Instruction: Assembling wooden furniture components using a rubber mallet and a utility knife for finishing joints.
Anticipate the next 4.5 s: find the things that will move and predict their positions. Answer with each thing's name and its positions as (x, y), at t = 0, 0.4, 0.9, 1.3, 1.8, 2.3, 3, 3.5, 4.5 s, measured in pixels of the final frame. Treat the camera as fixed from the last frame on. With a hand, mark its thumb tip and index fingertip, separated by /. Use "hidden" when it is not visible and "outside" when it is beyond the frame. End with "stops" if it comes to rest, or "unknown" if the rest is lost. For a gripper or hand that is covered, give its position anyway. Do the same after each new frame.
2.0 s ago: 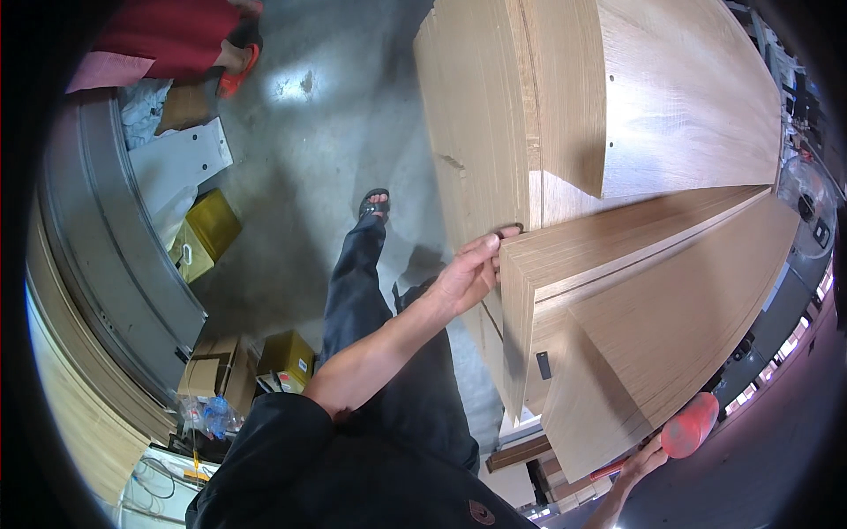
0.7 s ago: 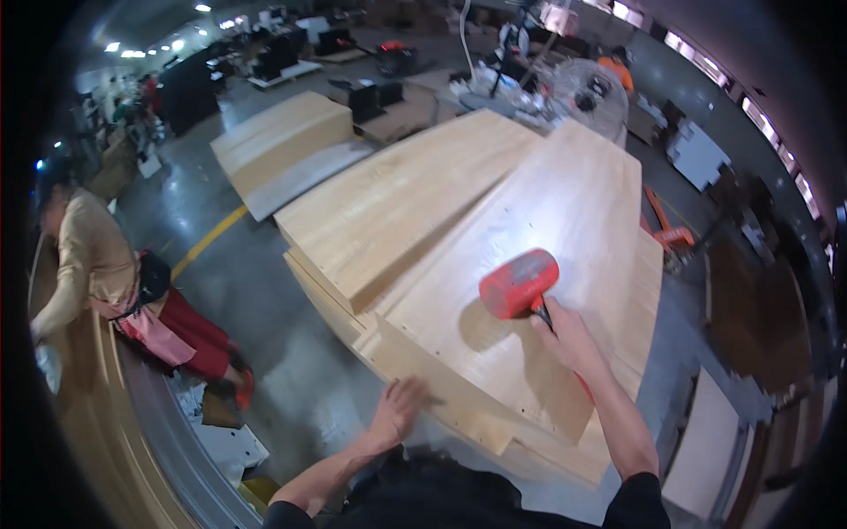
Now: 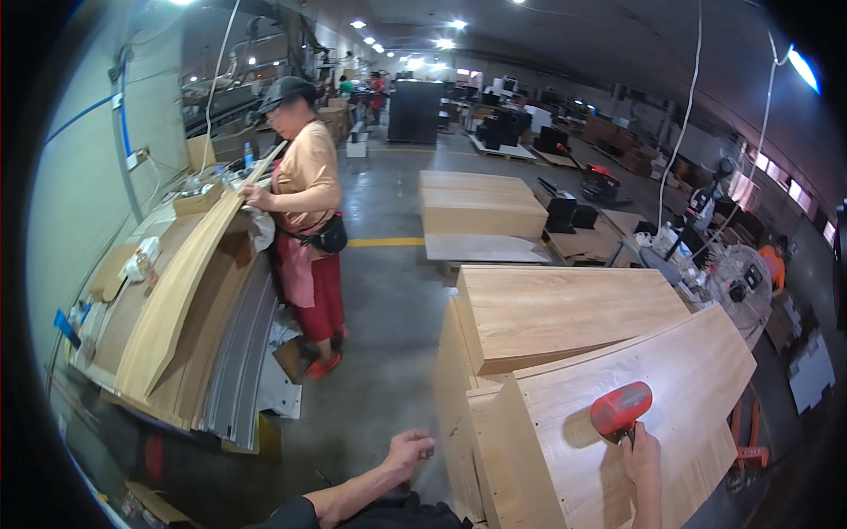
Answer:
red rubber mallet: (622, 411) (621, 408) (619, 407) (620, 394) stops
dark utility knife blade: (429, 451) hidden hidden hidden (429, 397) (461, 407) (465, 397) (469, 393) (459, 399)
left hand: (433, 441)/(431, 436) (429, 430)/(429, 433) (430, 410)/(425, 414) (425, 395)/(427, 398) (428, 400)/(431, 402) (460, 409)/(464, 408) (463, 402)/(465, 399) (466, 397)/(468, 395) (460, 403)/(462, 401)
right hand: (626, 439)/(634, 430) (624, 441)/(634, 432) (629, 421)/(640, 402) (527, 366)/(531, 353) (508, 345)/(513, 339) (516, 347)/(519, 345) stops

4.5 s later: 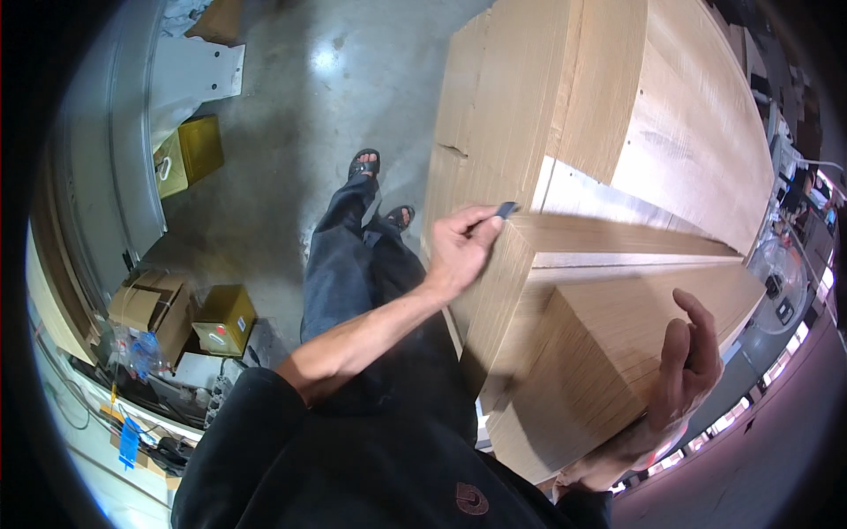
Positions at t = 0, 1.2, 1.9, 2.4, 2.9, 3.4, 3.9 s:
left hand: (502, 226)/(507, 217) (517, 230)/(522, 220) (489, 218)/(495, 202) (495, 225)/(500, 207) (503, 210)/(516, 193) (487, 208)/(501, 202) (489, 207)/(502, 203)

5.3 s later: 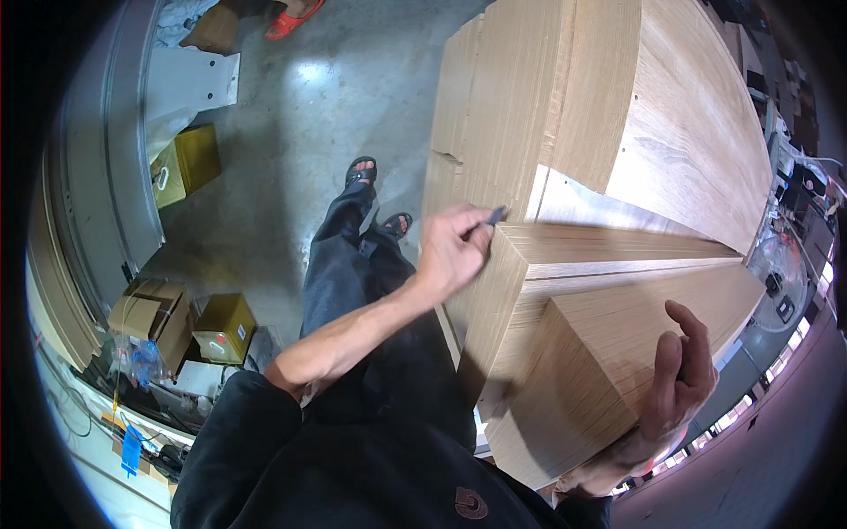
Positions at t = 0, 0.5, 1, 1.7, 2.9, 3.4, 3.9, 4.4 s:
dark utility knife blade: (495, 217) (514, 241) (488, 214) (496, 224) (491, 230) (498, 219) (499, 227) (499, 215)
left hand: (486, 232)/(494, 218) (507, 258)/(519, 236) (484, 231)/(489, 209) (489, 239)/(500, 220) (481, 232)/(501, 223) (493, 219)/(508, 218) (491, 230)/(509, 225) (490, 223)/(506, 216)

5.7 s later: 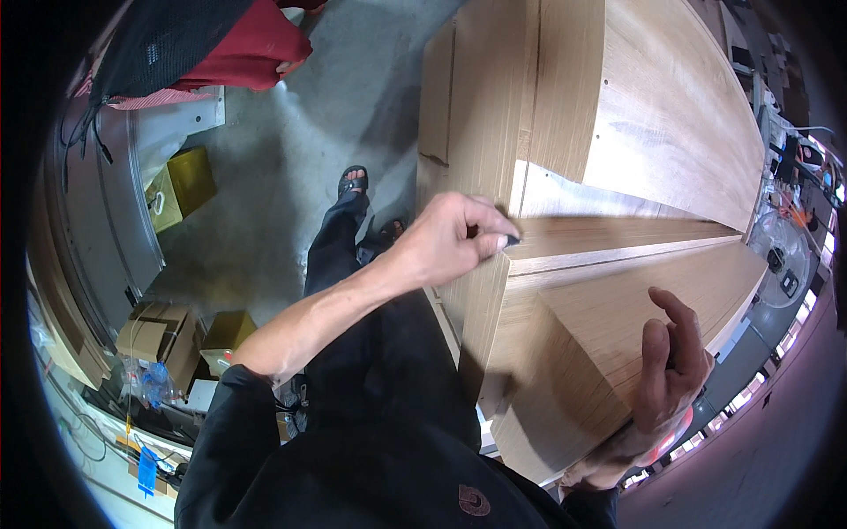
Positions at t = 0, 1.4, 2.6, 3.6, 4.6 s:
dark utility knife blade: (510, 241) (476, 211) (498, 233) (496, 231) (660, 328)
left hand: (506, 243)/(520, 237) (472, 217)/(473, 210) (492, 228)/(497, 227) (491, 240)/(495, 230) (670, 322)/(685, 294)
right hand: (657, 325)/(660, 296) (663, 325)/(665, 296) (658, 324)/(662, 299) (659, 321)/(662, 294) (649, 347)/(651, 338)

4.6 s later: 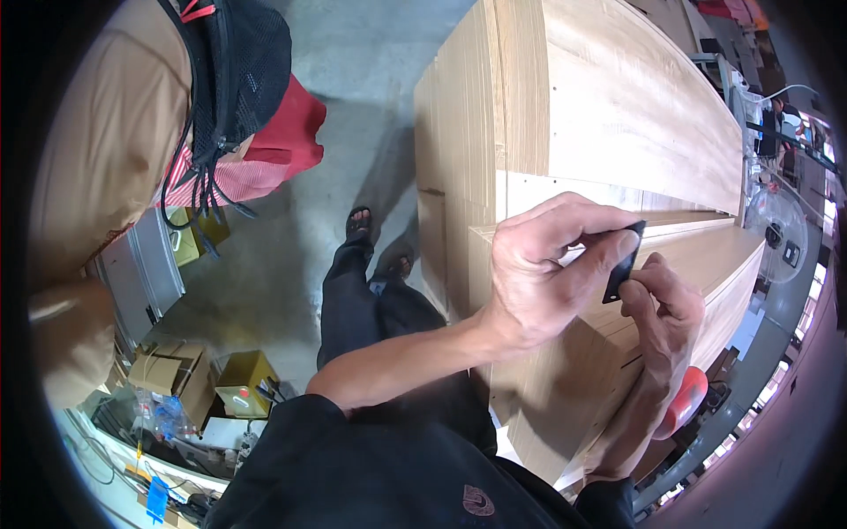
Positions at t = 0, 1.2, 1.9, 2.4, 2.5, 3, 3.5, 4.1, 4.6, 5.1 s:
dark utility knife blade: (623, 262) (638, 248) (635, 247) (625, 243) (622, 244) (617, 243) (614, 240) (625, 242) (467, 212) (471, 221)
left hand: (622, 243)/(627, 217) (477, 227)/(487, 235) (513, 287)/(521, 252) (480, 222)/(491, 225) (482, 219)/(491, 222) (479, 223)/(491, 225) (466, 217)/(478, 219) (636, 227)/(639, 210) (458, 213)/(466, 206) (465, 226)/(473, 222)
right hand: (624, 289)/(626, 283) (646, 267)/(638, 286) (642, 267)/(639, 285) (638, 268)/(630, 275) (635, 266)/(627, 274) (631, 265)/(626, 276) (629, 262)/(627, 276) (623, 269)/(626, 277) (627, 270)/(629, 260) (628, 267)/(627, 259)

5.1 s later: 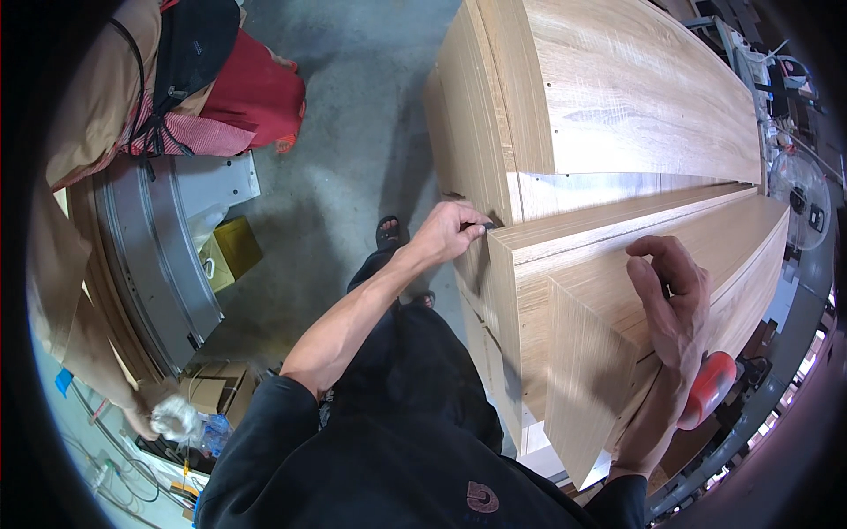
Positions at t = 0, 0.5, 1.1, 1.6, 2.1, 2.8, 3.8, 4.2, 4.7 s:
dark utility knife blade: (487, 225) (494, 229) (460, 304) (473, 335) (483, 359) (475, 390) (440, 393) (477, 396) (493, 423)
left hand: (482, 230)/(489, 225) (486, 236)/(497, 228) (459, 314)/(463, 306) (432, 339)/(434, 339) (482, 356)/(484, 355) (470, 377)/(468, 380) (423, 394)/(425, 398) (460, 395)/(459, 395) (477, 425)/(476, 425)
right hand: (636, 261)/(636, 252) (637, 258)/(636, 251) (635, 227)/(646, 208) (452, 461)/(463, 455) (488, 427)/(486, 418) (490, 412)/(492, 403) (487, 377)/(489, 373) (502, 397)/(496, 390) (504, 422)/(489, 418)

